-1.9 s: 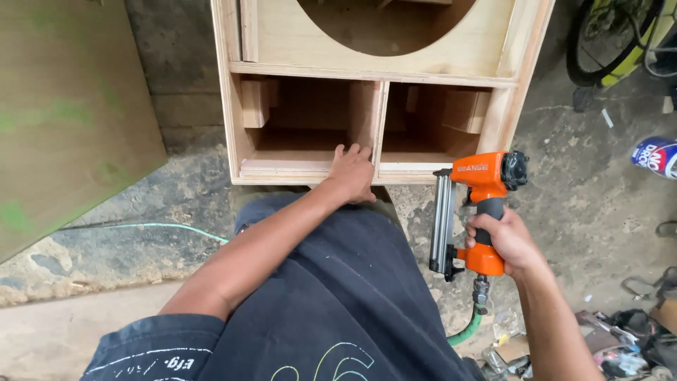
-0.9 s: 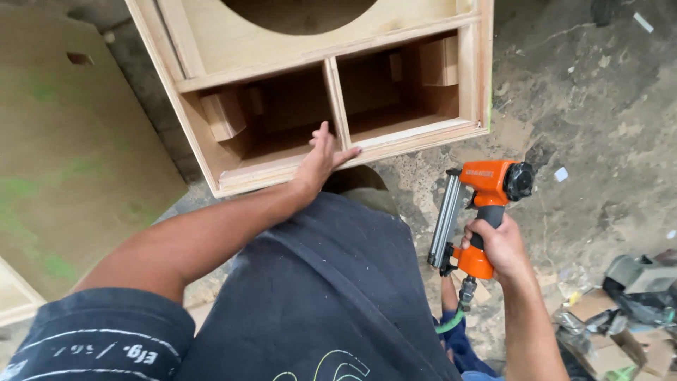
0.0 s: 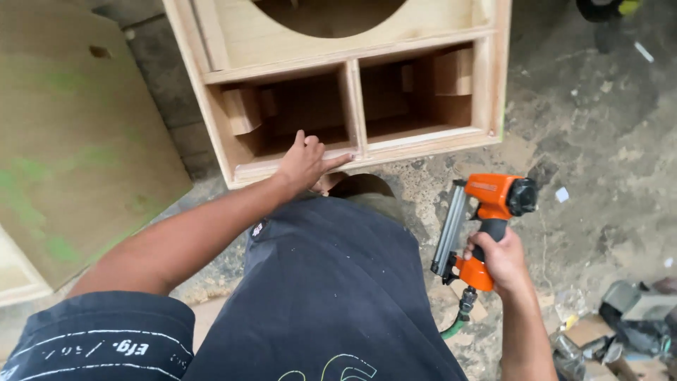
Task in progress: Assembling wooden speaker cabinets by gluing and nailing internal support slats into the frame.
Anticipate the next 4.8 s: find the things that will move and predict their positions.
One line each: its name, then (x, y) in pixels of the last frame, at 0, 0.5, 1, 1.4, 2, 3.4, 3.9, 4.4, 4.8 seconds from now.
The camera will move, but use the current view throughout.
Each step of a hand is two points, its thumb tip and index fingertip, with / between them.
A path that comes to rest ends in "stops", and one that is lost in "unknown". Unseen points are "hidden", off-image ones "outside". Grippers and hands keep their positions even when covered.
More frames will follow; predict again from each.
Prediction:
orange pneumatic nail gun: (488, 220) (456, 166) (429, 111) (451, 137) (414, 126) hidden (420, 130) stops
short plywood slat: (210, 36) (210, 36) (210, 36) outside outside (25, 79) (33, 35) (127, 96) (165, 138)
white plastic glue bag: hidden hidden hidden hidden hidden outside outside (266, 75) (298, 128)
left hand: (321, 190)/(350, 154) (281, 199)/(271, 197) (201, 104)/(191, 98) (201, 16)/outside (220, 6)/outside outside/(45, 71) (0, 8)/(58, 32) (90, 76)/(150, 84) (84, 93)/(210, 118)
right hand: (472, 235)/(474, 235) (438, 189)/(445, 193) (407, 129)/(410, 122) (429, 148)/(442, 138) (385, 154)/(420, 118) outside outside (262, 95)/(242, 57) (285, 131)/(265, 109)

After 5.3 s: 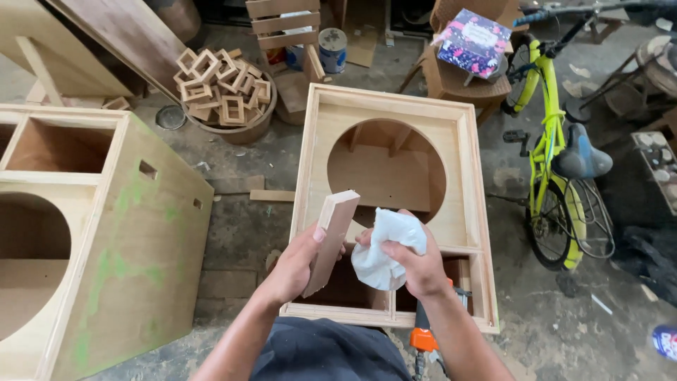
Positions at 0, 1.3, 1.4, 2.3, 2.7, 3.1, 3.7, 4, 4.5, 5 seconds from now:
short plywood slat: (330, 242) (330, 258) (331, 259) (326, 253) (313, 250) (307, 243) (302, 242) (309, 243) (309, 242) (323, 263)
white plastic glue bag: (387, 248) (370, 261) (367, 266) (353, 297) (346, 311) (357, 318) (361, 334) (357, 333) (358, 324) (403, 299)
left hand: (318, 232)/(340, 223) (330, 248)/(355, 221) (327, 247)/(351, 219) (311, 252)/(335, 239) (295, 242)/(329, 242) (287, 239)/(317, 225) (270, 220)/(315, 207) (279, 217)/(321, 208) (280, 220)/(323, 207) (307, 263)/(339, 228)
right hand: (380, 249)/(383, 241) (363, 251)/(362, 246) (359, 258)/(358, 252) (346, 285)/(343, 288) (336, 302)/(336, 300) (349, 309)/(348, 310) (360, 324)/(359, 313) (353, 331)/(354, 325) (361, 313)/(355, 315) (413, 283)/(398, 291)

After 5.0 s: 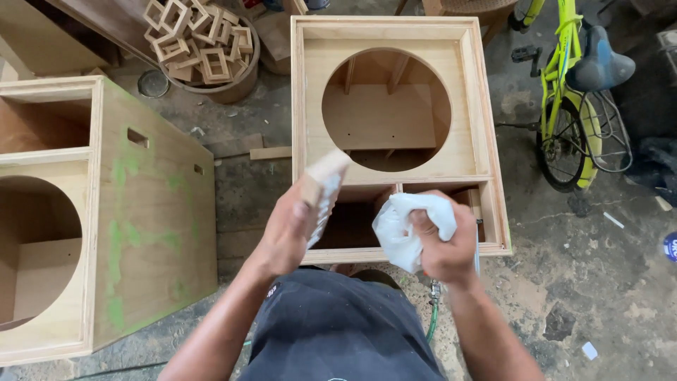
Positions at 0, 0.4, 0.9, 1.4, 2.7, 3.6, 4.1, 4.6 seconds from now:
short plywood slat: (322, 197) (343, 212) (342, 213) (290, 200) (305, 191) (334, 221) (323, 225) (316, 224)
white plastic glue bag: (410, 226) (414, 237) (411, 227) (382, 160) (324, 135) stops
left hand: (302, 197)/(335, 161) (330, 238)/(348, 187) (332, 237)/(345, 185) (269, 230)/(294, 177) (283, 158)/(324, 175) (258, 128)/(278, 136) (248, 143)/(268, 151) (251, 154)/(269, 162)
right hand: (420, 207)/(405, 218) (400, 216)/(396, 234) (393, 209)/(405, 232) (369, 136)/(376, 154) (331, 201)/(309, 205) (324, 223)/(330, 219) (317, 231)/(322, 224) (310, 228)/(315, 222)

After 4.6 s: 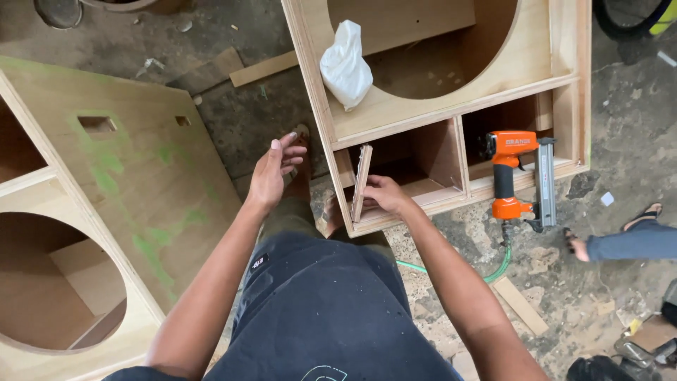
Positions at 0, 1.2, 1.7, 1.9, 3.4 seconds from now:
short plywood slat: (361, 183) (349, 178) (347, 176) (348, 178) (350, 183)
left hand: (273, 141)/(294, 136) (360, 154)/(319, 126) (360, 147)/(316, 126) (365, 147)/(319, 125) (356, 173)/(356, 163)
right hand: (357, 192)/(357, 178) (355, 163)/(351, 158) (354, 162)/(347, 157) (351, 165)/(348, 160) (333, 189)/(354, 176)

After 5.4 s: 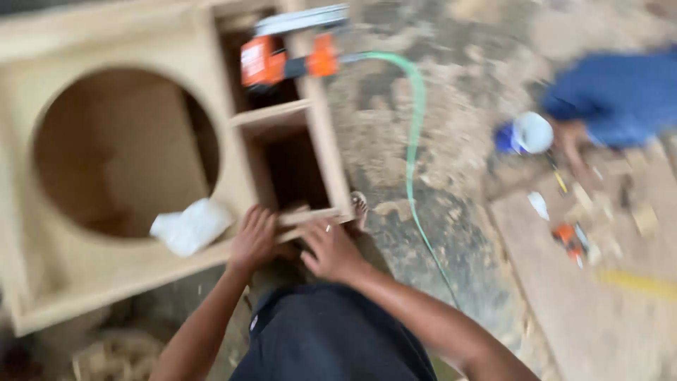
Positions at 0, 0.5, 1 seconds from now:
right hand: (300, 256)/(299, 234) (474, 354)/(483, 357) (506, 352)/(484, 346)

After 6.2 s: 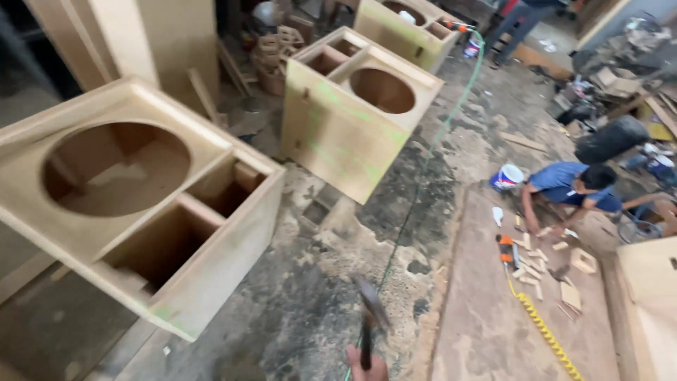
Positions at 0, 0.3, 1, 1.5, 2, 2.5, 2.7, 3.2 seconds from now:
claw hammer: (368, 323) (420, 272) (500, 193) (528, 79) (502, 100) (486, 53) (478, 45) (464, 27)

